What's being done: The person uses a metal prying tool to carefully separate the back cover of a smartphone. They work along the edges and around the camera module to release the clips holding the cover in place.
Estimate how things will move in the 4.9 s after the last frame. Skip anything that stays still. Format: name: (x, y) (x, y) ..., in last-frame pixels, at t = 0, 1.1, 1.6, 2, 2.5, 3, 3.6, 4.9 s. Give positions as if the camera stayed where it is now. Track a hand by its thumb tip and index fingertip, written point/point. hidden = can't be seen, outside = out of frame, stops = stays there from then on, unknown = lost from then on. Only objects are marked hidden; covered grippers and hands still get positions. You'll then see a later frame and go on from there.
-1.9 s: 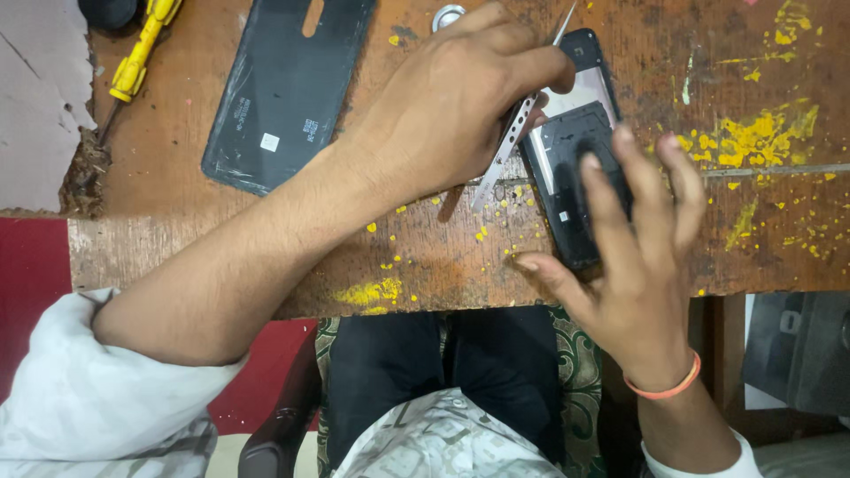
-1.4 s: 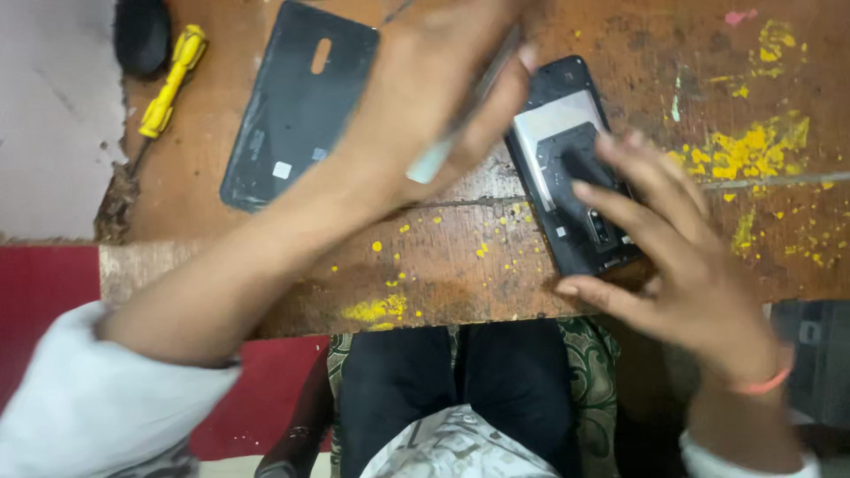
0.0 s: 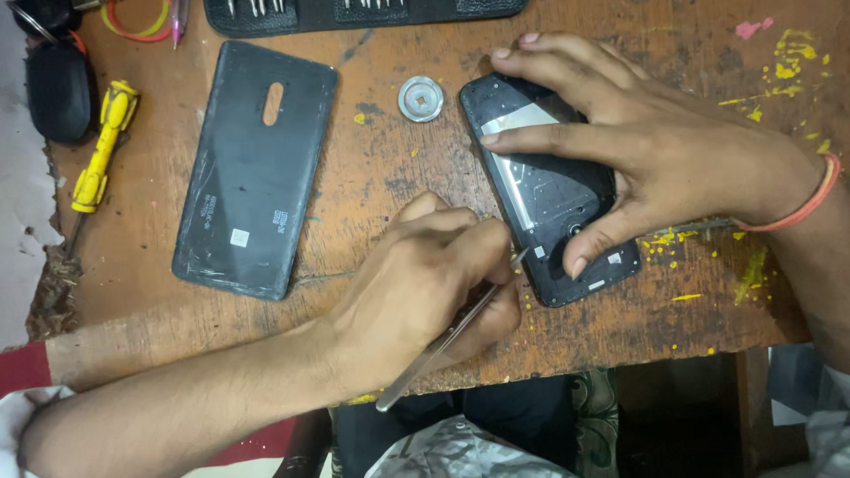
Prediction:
metal tweezers: (452, 332) (453, 321) (452, 319) (449, 318) (449, 321) (453, 329) (454, 346) (455, 353)
left hand: (499, 300)/(487, 282) (495, 293)/(484, 283) (496, 287)/(486, 284) (490, 279)/(487, 292) (487, 299)/(483, 284) (488, 276)/(489, 286) (502, 303)/(486, 314) (495, 319)/(493, 319)

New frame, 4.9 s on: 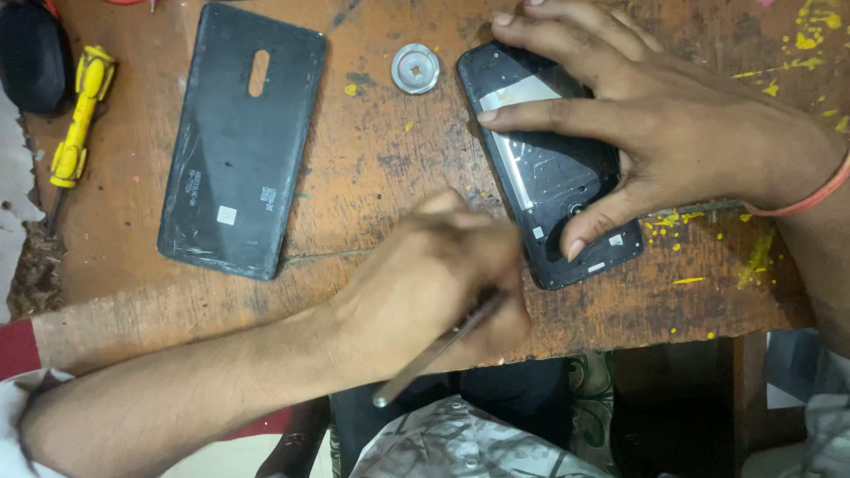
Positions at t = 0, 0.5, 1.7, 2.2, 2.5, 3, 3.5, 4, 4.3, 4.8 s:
metal tweezers: (452, 337) (458, 345) (467, 299) (476, 252) (501, 210) (502, 176) (499, 182) (521, 391) (485, 437) (482, 447)
left hand: (493, 302)/(491, 303) (497, 310)/(491, 301) (521, 284)/(510, 283) (532, 279)/(525, 273) (550, 267)/(535, 240) (540, 248)/(532, 211) (522, 247)/(526, 221) (538, 340)/(527, 320) (530, 352)/(511, 342) (537, 368)/(512, 351)

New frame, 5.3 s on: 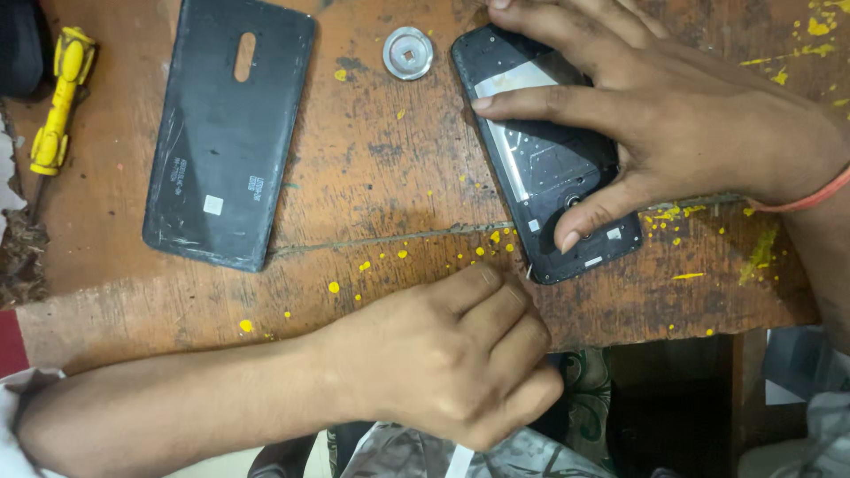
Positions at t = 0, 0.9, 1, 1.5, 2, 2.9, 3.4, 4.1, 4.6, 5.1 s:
metal tweezers: (464, 451) (457, 436) (455, 432) (461, 448) (458, 441) (458, 448) (455, 441) (454, 436) (455, 442) (457, 457)
left hand: (514, 371)/(492, 353) (520, 354)/(500, 346) (515, 356)/(502, 343) (514, 363)/(494, 356) (519, 366)/(509, 348) (520, 370)/(496, 359) (514, 366)/(504, 350) (517, 370)/(504, 353) (512, 371)/(501, 352) (520, 373)/(495, 365)

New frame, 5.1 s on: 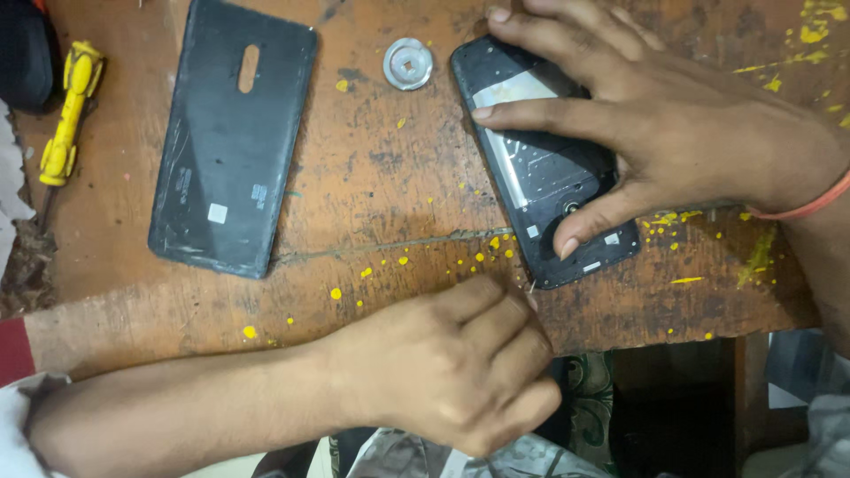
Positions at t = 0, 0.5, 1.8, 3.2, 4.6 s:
metal tweezers: (457, 459) hidden (387, 231) (412, 220) (438, 336)
black smartphone with exposed battery: (545, 161) (542, 161) (543, 166) (532, 159) (526, 176)
left hand: (519, 376)/(495, 368) (517, 368)/(499, 355) (452, 172)/(397, 185) (476, 197)/(415, 197) (495, 320)/(462, 309)
right hand: (570, 255)/(499, 130) (572, 256)/(492, 131) (517, 274)/(528, 249) (518, 255)/(540, 262) (542, 395)/(595, 390)

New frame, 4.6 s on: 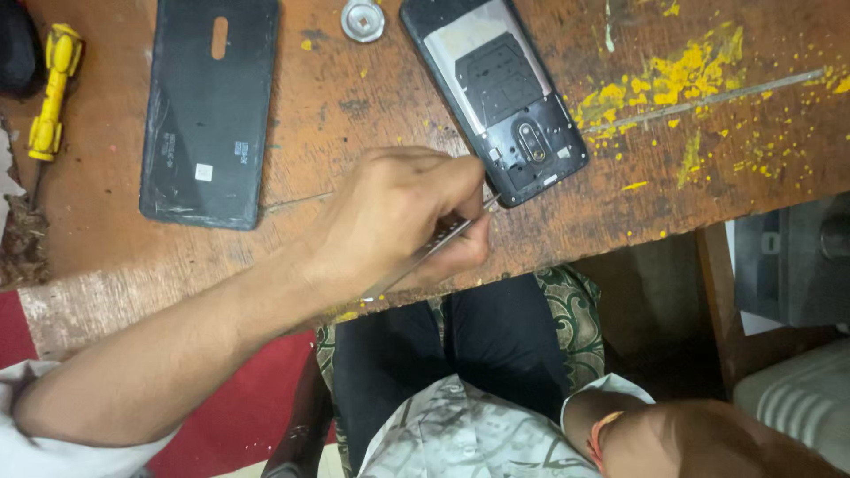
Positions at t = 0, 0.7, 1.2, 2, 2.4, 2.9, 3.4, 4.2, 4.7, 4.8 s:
metal tweezers: (432, 247) (429, 234) (422, 215) (433, 230) (444, 224) (429, 217) (433, 227) (434, 239) stops
black smartphone with exposed battery: (493, 85) (493, 85) (493, 85) (492, 77) (494, 74) (495, 72) stops
left hand: (482, 228)/(451, 215) (482, 225)/(473, 211) (480, 219)/(462, 206) (467, 234)/(464, 201) (510, 235)/(476, 196) (480, 213)/(476, 188) (477, 215)/(468, 194) (487, 215)/(468, 207) (485, 230)/(477, 207) (482, 227)/(471, 202)
right hand: (530, 290)/(576, 272) (532, 272)/(572, 239) (526, 260)/(561, 212) (529, 204)/(544, 155) (526, 206)/(519, 172) (526, 200)/(544, 129) (517, 199)/(532, 135) (513, 198)/(532, 133) (519, 204)/(538, 142) (522, 202)/(541, 141)

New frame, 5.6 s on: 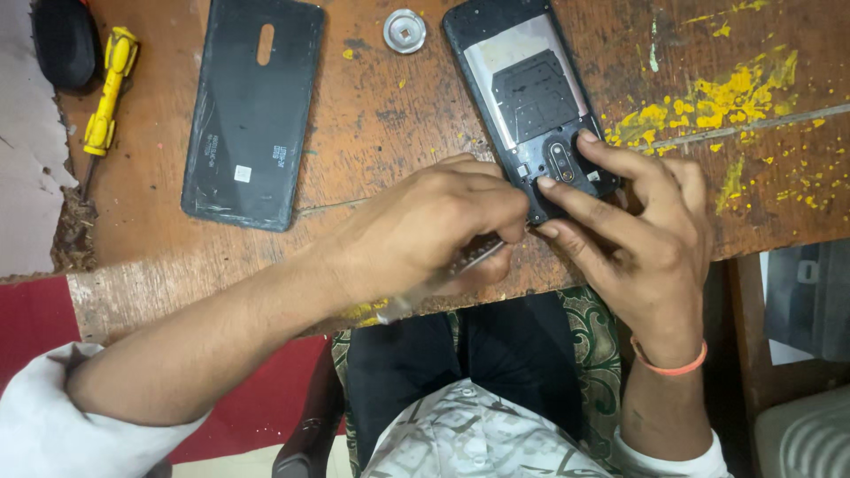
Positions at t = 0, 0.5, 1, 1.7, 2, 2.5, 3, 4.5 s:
metal tweezers: (458, 267) (457, 259) (448, 253) (452, 252) (449, 254) (449, 255) (454, 249) (471, 235)
left hand: (504, 263)/(499, 242) (502, 258)/(495, 238) (495, 248)/(487, 236) (498, 246)/(489, 231) (504, 250)/(495, 234) (504, 250)/(492, 234) (498, 245)/(489, 235) (512, 243)/(500, 230)
right hand: (541, 230)/(548, 181) (542, 229)/(549, 175) (544, 224)/(551, 176) (551, 228)/(557, 182) (543, 226)/(548, 180) (550, 231)/(555, 184) (546, 225)/(546, 178) (578, 249)/(502, 163)

